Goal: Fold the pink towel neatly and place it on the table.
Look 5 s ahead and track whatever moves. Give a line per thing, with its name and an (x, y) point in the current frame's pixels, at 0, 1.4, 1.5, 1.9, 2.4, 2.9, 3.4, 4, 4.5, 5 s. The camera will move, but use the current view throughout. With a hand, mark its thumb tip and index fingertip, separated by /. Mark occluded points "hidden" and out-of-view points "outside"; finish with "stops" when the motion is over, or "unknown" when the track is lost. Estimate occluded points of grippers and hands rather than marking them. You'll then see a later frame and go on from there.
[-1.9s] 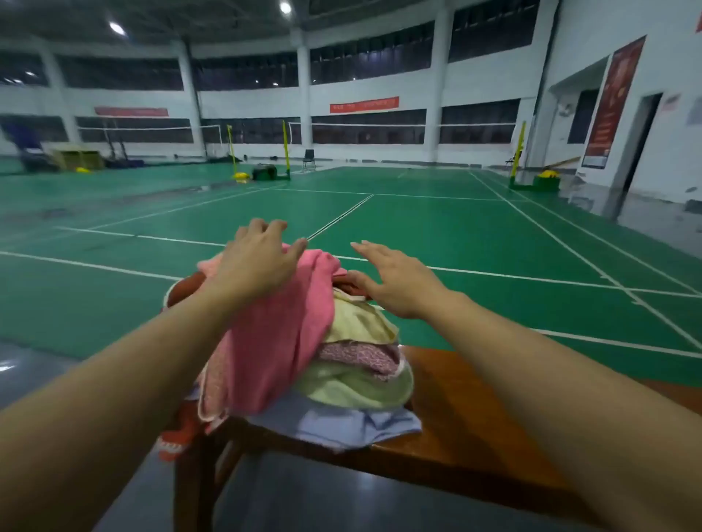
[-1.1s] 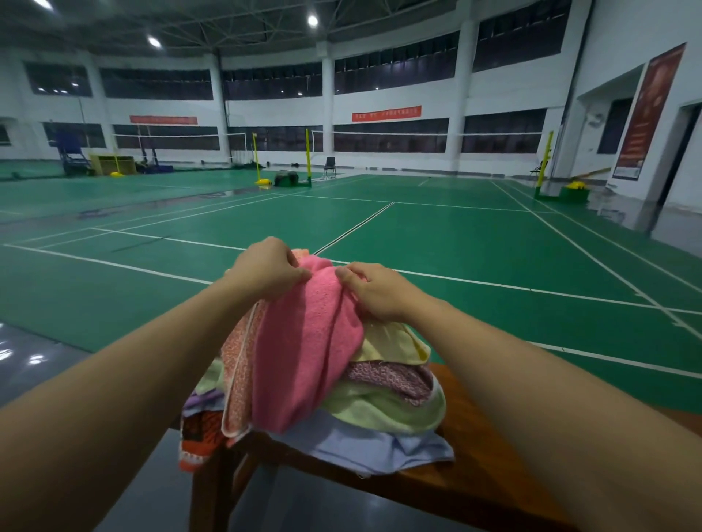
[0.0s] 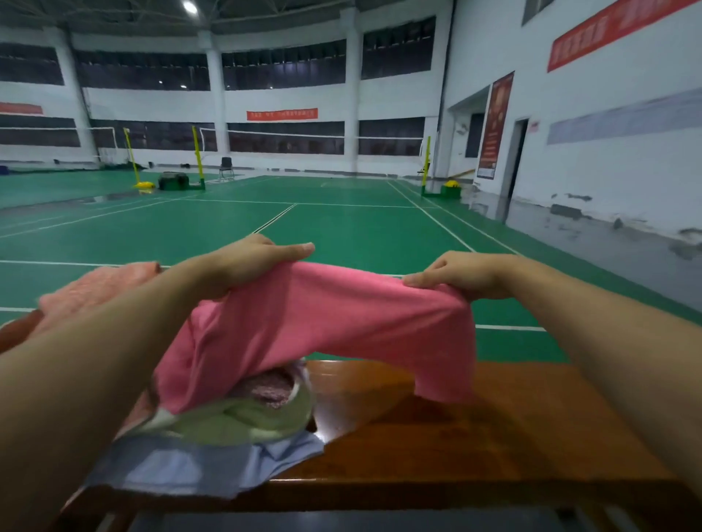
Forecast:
pink towel: (307, 316) (324, 353) (319, 350) (324, 349) (349, 332) (367, 305) (479, 385) (467, 427) (465, 430) (477, 431)
left hand: (316, 246)/(289, 284) (349, 266)/(345, 281) (349, 260)/(342, 277) (316, 294)/(305, 308) (301, 275)/(283, 282) (320, 242)/(296, 263) (412, 392)/(365, 393) (400, 388)/(384, 361) (382, 376)/(353, 350) (424, 407)/(388, 377)
right hand: (405, 284)/(416, 305) (352, 315)/(352, 307) (332, 324)/(342, 316) (396, 337)/(403, 344) (473, 306)/(471, 312) (494, 259)/(483, 274) (561, 378)/(587, 382) (517, 391)/(523, 358) (525, 401)/(543, 373) (548, 404)/(563, 384)

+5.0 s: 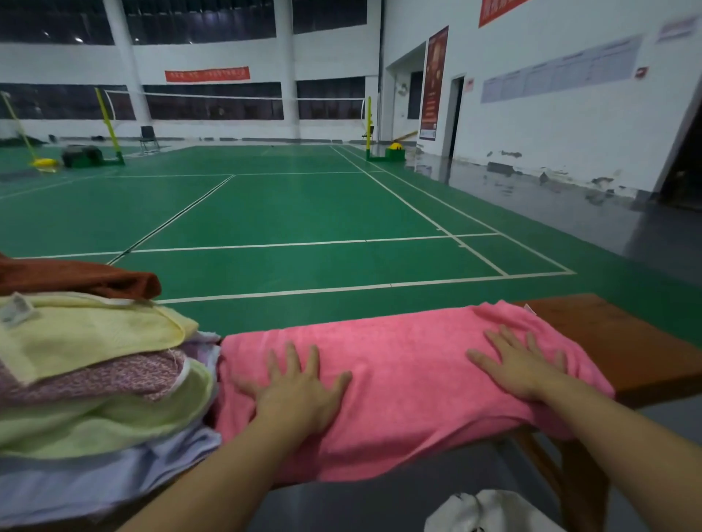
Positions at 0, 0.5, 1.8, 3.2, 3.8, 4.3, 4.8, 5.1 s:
pink towel: (408, 384) (415, 390) (422, 378) (424, 384) (370, 398) (370, 394) (378, 400) (382, 395)
left hand: (349, 370)/(316, 343) (387, 382)/(362, 345) (409, 376)/(372, 345) (396, 355)/(370, 325) (279, 347)/(283, 351) (284, 333)/(294, 318) (283, 344)/(280, 330) (299, 349)/(285, 320)
right hand: (471, 348)/(486, 327) (504, 375)/(500, 350) (535, 327)/(555, 331) (453, 293)/(442, 259) (358, 306)/(353, 309) (381, 338)/(386, 318) (410, 316)/(429, 330) (411, 313)/(417, 318)

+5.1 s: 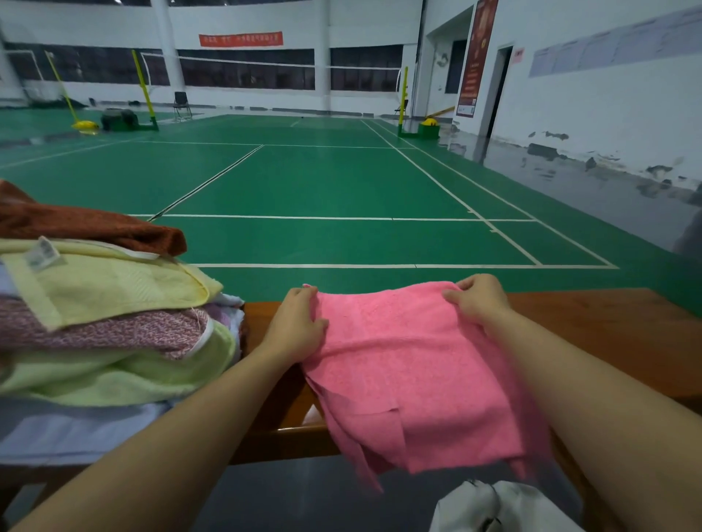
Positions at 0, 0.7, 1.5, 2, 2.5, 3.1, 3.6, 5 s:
pink towel: (408, 375) (405, 379) (418, 364) (417, 366) (405, 365) (397, 374) stops
left hand: (324, 320)/(311, 290) (375, 340)/(351, 312) (336, 377)/(320, 378) (334, 411)/(343, 395) (288, 333)/(292, 366) (357, 352)/(348, 322) (345, 356)/(337, 324) (318, 348)/(314, 330)
right hand: (445, 292)/(451, 299) (403, 327)/(411, 305) (339, 377)/(361, 375) (340, 365)/(355, 375) (316, 418)/(330, 406) (454, 331)/(467, 327) (465, 319)/(481, 320) (468, 363)/(459, 339)

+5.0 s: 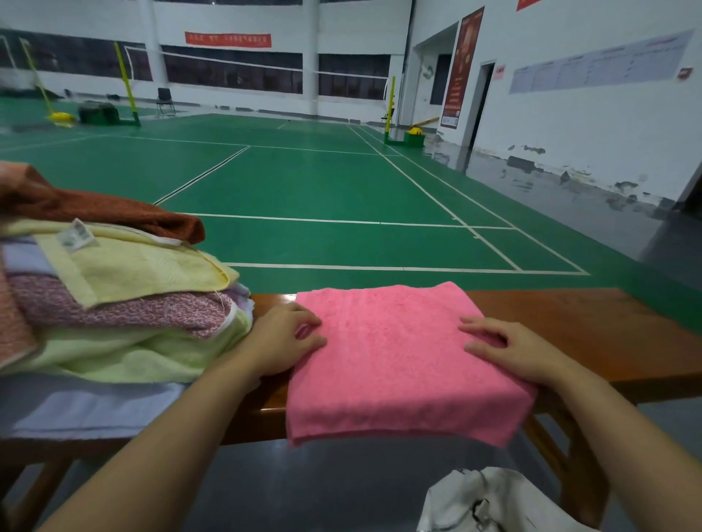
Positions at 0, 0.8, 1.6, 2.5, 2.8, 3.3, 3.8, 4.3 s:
pink towel: (400, 362) (407, 369) (398, 357) (414, 338) (384, 339) (348, 342) (354, 337) (383, 335)
left hand: (326, 335)/(321, 319) (314, 321)/(308, 318) (301, 296)/(286, 298) (416, 333)/(400, 309) (327, 284)/(331, 279) (304, 286)/(301, 301) (348, 325)/(335, 300) (328, 310)/(320, 296)
right hand: (464, 350)/(455, 329) (487, 350)/(488, 346) (463, 312)/(481, 303) (445, 294)/(442, 271) (421, 277)/(422, 252) (365, 287)/(363, 281) (352, 326)/(359, 303) (370, 307)/(379, 289)

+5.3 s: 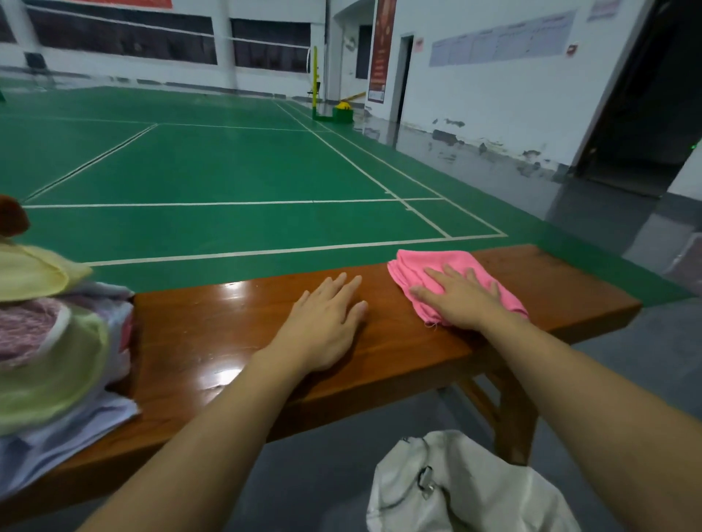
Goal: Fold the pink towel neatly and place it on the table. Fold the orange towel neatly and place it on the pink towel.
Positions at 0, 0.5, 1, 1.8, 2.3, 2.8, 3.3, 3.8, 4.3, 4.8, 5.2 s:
pink towel: (450, 283) (503, 274) (560, 274) stops
orange towel with white trim: hidden hidden hidden hidden hidden hidden (249, 296) (363, 320) (351, 306) (339, 314) (327, 347)
left hand: (365, 301)/(359, 272) (372, 299)/(362, 270) (340, 274)/(330, 243) outside outside outside (162, 129)/(165, 177) (274, 302)/(258, 290) (338, 242)/(334, 246) (274, 243)/(270, 230) (266, 329)/(268, 323)
right hand: (411, 286)/(425, 266) (471, 274)/(483, 261) (418, 260)/(422, 232) outside outside outside (263, 218)/(296, 256) (354, 211)/(394, 232) (344, 179)/(348, 209) (410, 246)/(433, 248) (325, 301)/(314, 299)

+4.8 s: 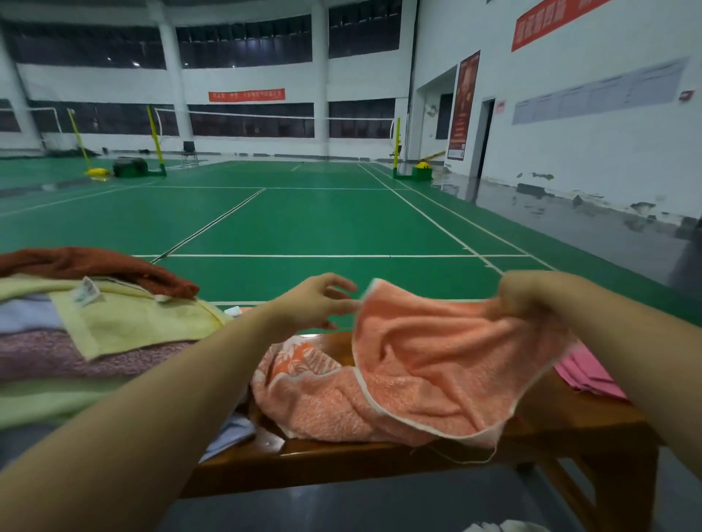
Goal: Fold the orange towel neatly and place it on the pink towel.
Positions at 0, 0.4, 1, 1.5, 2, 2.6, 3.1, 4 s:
orange towel with white trim: (411, 373) (400, 402) (433, 397) (429, 407) (425, 392) (428, 380) (426, 379) (408, 248)
left hand: (360, 306)/(357, 294) (348, 378)/(349, 372) (338, 336)/(318, 354) (302, 347)/(285, 340) (299, 315)/(296, 313) (345, 323)/(340, 312) (379, 324)/(367, 315) (346, 208)/(325, 221)
right hand: (481, 314)/(505, 318) (399, 359)/(390, 355) (461, 362)/(478, 356) (449, 351)/(462, 351) (457, 291)/(470, 294) (455, 281)/(467, 286) (449, 277)/(461, 283) (471, 197)/(489, 208)

